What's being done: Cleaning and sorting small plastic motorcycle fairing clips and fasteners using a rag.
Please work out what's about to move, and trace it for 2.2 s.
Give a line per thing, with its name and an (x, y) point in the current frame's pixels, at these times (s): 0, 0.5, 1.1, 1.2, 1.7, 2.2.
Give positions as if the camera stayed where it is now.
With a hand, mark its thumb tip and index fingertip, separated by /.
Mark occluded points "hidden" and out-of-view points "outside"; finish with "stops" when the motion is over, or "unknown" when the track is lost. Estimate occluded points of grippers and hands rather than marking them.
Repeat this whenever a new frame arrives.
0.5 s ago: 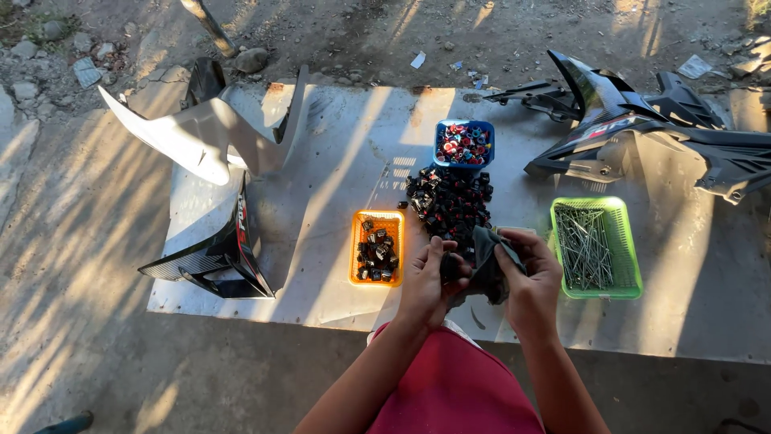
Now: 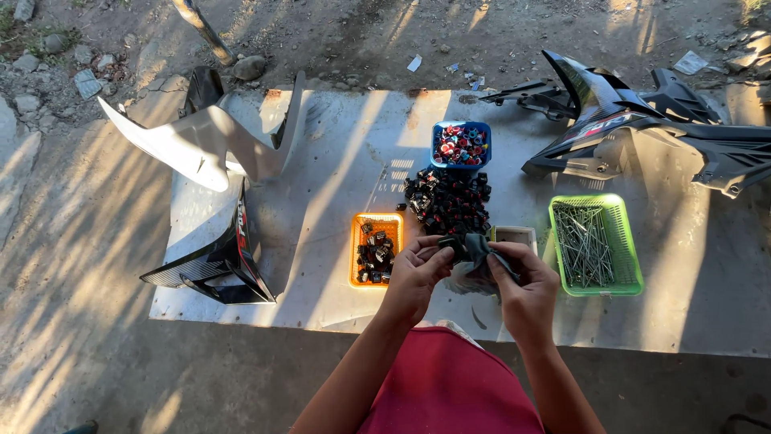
left hand: (451, 251)/(446, 239) (455, 260)/(454, 246) (467, 256)/(469, 243) (447, 245)/(454, 231) (462, 257)/(470, 239) (460, 256)/(463, 244)
right hand: (487, 258)/(487, 245) (473, 251)/(471, 246) (484, 241)/(483, 236) (463, 260)/(463, 257) (484, 250)/(484, 238) (483, 255)/(485, 241)

